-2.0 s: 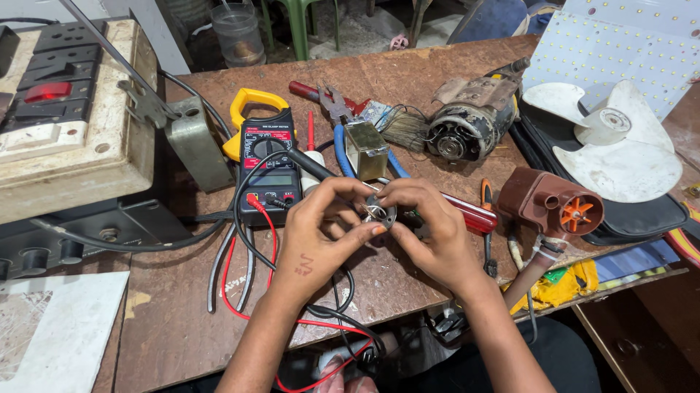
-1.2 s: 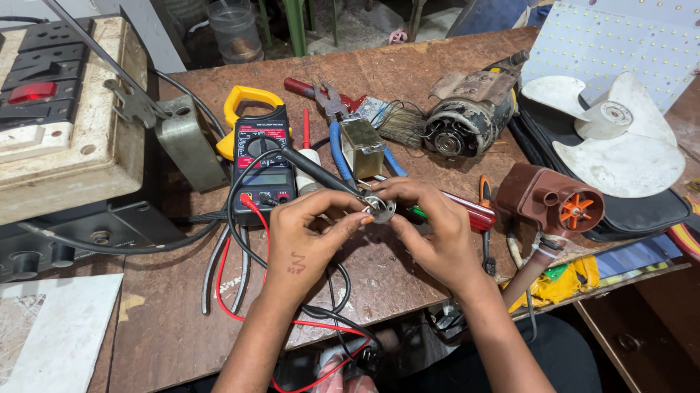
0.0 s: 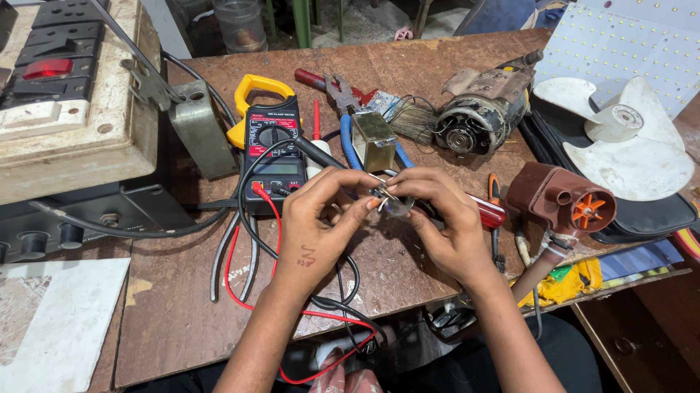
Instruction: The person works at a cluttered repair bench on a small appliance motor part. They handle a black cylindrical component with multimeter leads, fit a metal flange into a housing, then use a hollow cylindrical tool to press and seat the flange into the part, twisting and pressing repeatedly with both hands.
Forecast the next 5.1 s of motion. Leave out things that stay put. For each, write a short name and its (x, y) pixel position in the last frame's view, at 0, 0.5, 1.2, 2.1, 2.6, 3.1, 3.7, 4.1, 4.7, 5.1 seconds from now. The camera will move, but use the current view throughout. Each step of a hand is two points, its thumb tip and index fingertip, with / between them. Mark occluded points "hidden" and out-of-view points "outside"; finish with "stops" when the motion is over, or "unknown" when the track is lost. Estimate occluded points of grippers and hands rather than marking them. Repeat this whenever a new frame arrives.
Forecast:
flanged metal tube with wires: (396, 205) (396, 206) (398, 201) (398, 199) (392, 202) (395, 204) (390, 203) (388, 208) (391, 223) (390, 222)
left hand: (372, 205)/(370, 185) (380, 212)/(362, 185) (371, 215)/(371, 201) (367, 208)/(365, 194) (368, 206)/(365, 193) (366, 203)/(367, 191) (368, 206)/(363, 192) (364, 209)/(365, 186) (369, 224)/(375, 209) (376, 231)/(375, 210)
right hand: (407, 213)/(398, 192) (404, 211)/(395, 191) (404, 212)/(419, 184) (412, 214)/(397, 196) (411, 214)/(397, 190) (408, 214)/(404, 188) (401, 215)/(399, 192) (396, 220)/(395, 195) (400, 219)/(394, 207) (395, 216)/(400, 206)

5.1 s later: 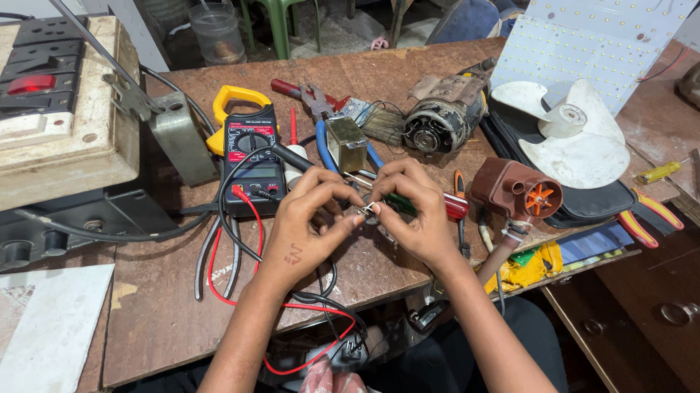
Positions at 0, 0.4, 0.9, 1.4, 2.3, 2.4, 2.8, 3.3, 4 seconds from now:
flanged metal tube with wires: (371, 215) (372, 211) (370, 210) (369, 206) (365, 209) (361, 209) (349, 196) (354, 199) (365, 212)
small white wire sleeve: hidden (385, 193) (386, 192) (384, 189) (385, 185) (381, 186) (392, 169) (377, 185) hidden
left hand: (358, 223)/(356, 204) (357, 223)/(354, 207) (356, 219)/(351, 206) (348, 216)/(349, 204) (348, 213)/(346, 200) (345, 207)/(341, 195) (337, 194)/(332, 183) (343, 199)/(339, 187) (351, 214)/(353, 199)
right hand: (375, 209)/(379, 200) (389, 193)/(394, 190) (390, 190)/(393, 187) (387, 189)/(392, 186) (392, 187)/(395, 183) (389, 187)/(390, 181) (397, 176)/(399, 172) (383, 183)/(386, 172) (377, 206)/(381, 198)

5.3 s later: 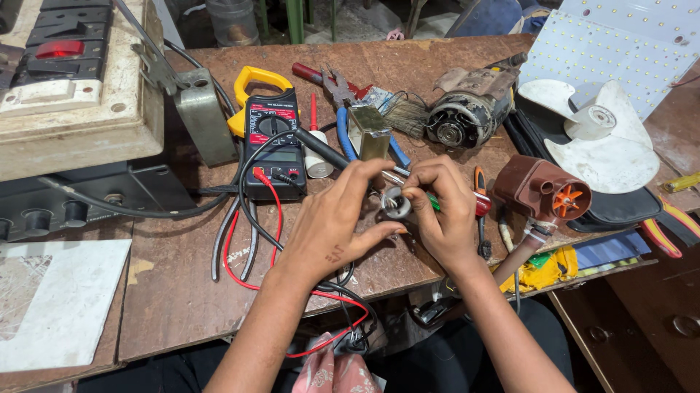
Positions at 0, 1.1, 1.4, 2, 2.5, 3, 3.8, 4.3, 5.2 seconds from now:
flanged metal tube with wires: (394, 205) (369, 200) (352, 177) (306, 166) (387, 205) (396, 207) (393, 214) (394, 208) (417, 171)
left hand: (402, 229)/(387, 170) (356, 207)/(370, 178) (363, 181)/(361, 163) (283, 148)/(306, 144) (363, 177)/(382, 191) (371, 183)/(385, 186) (378, 194)/(399, 205) (375, 190)/(398, 198) (383, 208)/(387, 195)
right hand: (402, 187)/(413, 184) (396, 212)/(413, 198) (415, 179)/(419, 167) (392, 193)/(400, 176) (371, 226)/(380, 202) (377, 226)/(392, 190) (384, 216)/(392, 193) (381, 218)/(393, 192) (424, 170)/(448, 131)

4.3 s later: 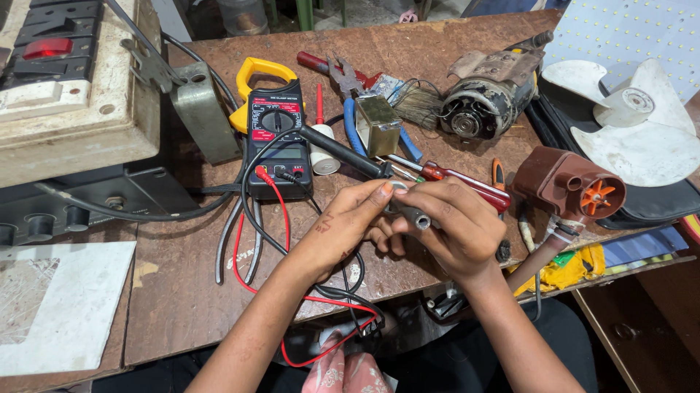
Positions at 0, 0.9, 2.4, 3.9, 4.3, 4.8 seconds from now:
flanged metal tube with wires: (408, 207) (432, 166) (379, 172) (373, 178) (368, 170) (369, 167)
left hand: (387, 188)/(412, 195) (397, 206)/(400, 192) (384, 188)/(366, 137) (374, 189)/(366, 163) (367, 185)/(359, 157) (368, 182)/(361, 153)
right hand: (394, 219)/(407, 191) (441, 166)/(468, 123) (390, 200)/(396, 186) (387, 199)/(383, 180) (396, 158)/(402, 150) (410, 152)/(409, 136)

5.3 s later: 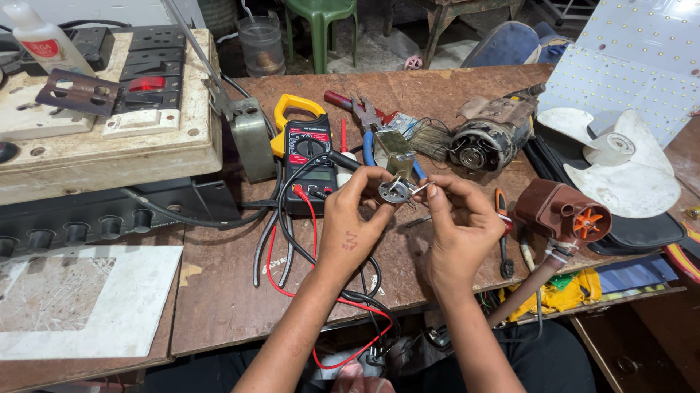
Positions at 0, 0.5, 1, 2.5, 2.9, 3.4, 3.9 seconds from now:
small white wire sleeve: (421, 188) (420, 190) (417, 189) (410, 189) (430, 178) (404, 182) (418, 189)
right hand: (432, 188)/(436, 178) (434, 189)/(436, 182) (429, 192)/(432, 183) (419, 194)/(422, 185) (434, 187)/(440, 185) (412, 190)/(415, 184) (430, 186)/(432, 182)

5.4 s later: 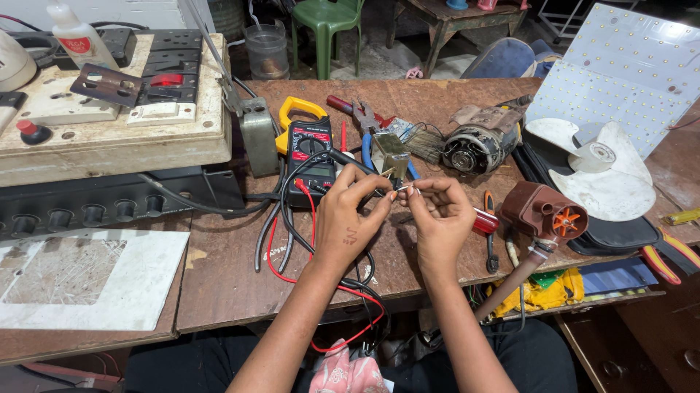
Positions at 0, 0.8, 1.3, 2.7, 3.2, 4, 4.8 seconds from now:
flanged metal tube with wires: (383, 191) (384, 190) (389, 189) (372, 181) (385, 173) (388, 189) (389, 193)
left hand: (391, 197)/(387, 186) (387, 197)/(383, 185) (385, 188)/(379, 180) (378, 187)/(379, 164) (386, 186)/(383, 160) (382, 198)/(384, 181) (387, 199)/(388, 182)
right hand: (412, 187)/(419, 184) (408, 189)/(413, 183) (418, 187)/(428, 165) (387, 188)/(390, 169) (399, 177)/(399, 161) (406, 184)/(400, 174) (396, 184)/(399, 183)

